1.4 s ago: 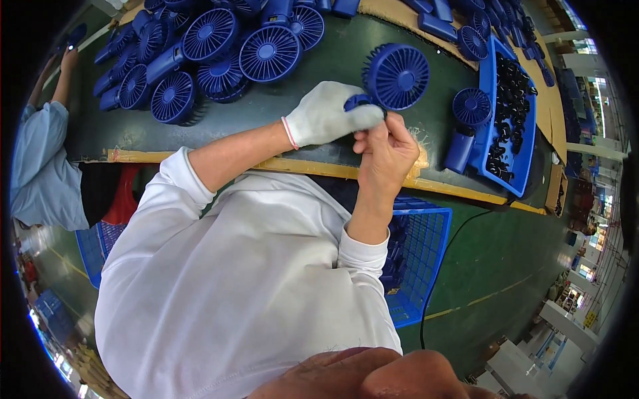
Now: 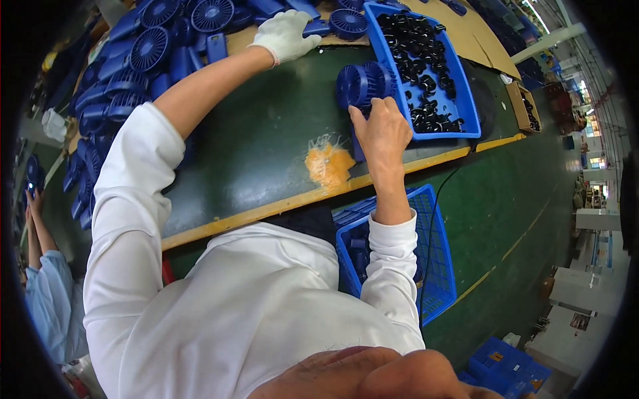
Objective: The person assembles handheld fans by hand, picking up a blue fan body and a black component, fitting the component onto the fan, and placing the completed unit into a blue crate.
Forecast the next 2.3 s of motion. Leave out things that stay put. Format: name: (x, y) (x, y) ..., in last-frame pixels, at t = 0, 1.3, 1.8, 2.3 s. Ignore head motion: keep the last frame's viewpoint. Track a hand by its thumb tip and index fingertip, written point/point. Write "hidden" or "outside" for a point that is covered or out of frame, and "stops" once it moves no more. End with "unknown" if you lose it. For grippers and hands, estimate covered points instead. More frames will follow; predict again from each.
blue handheld fan: (336, 25) (274, 146) (219, 123) (224, 114)
small black plastic component: hidden (378, 111) (304, 116) (251, 135)
left hand: (313, 37)/(304, 17) (287, 155)/(266, 142) (259, 137)/(267, 140) (263, 139)/(259, 155)
right hand: (354, 110)/(372, 109) (376, 109)/(368, 101) (302, 122)/(304, 113) (264, 150)/(264, 138)

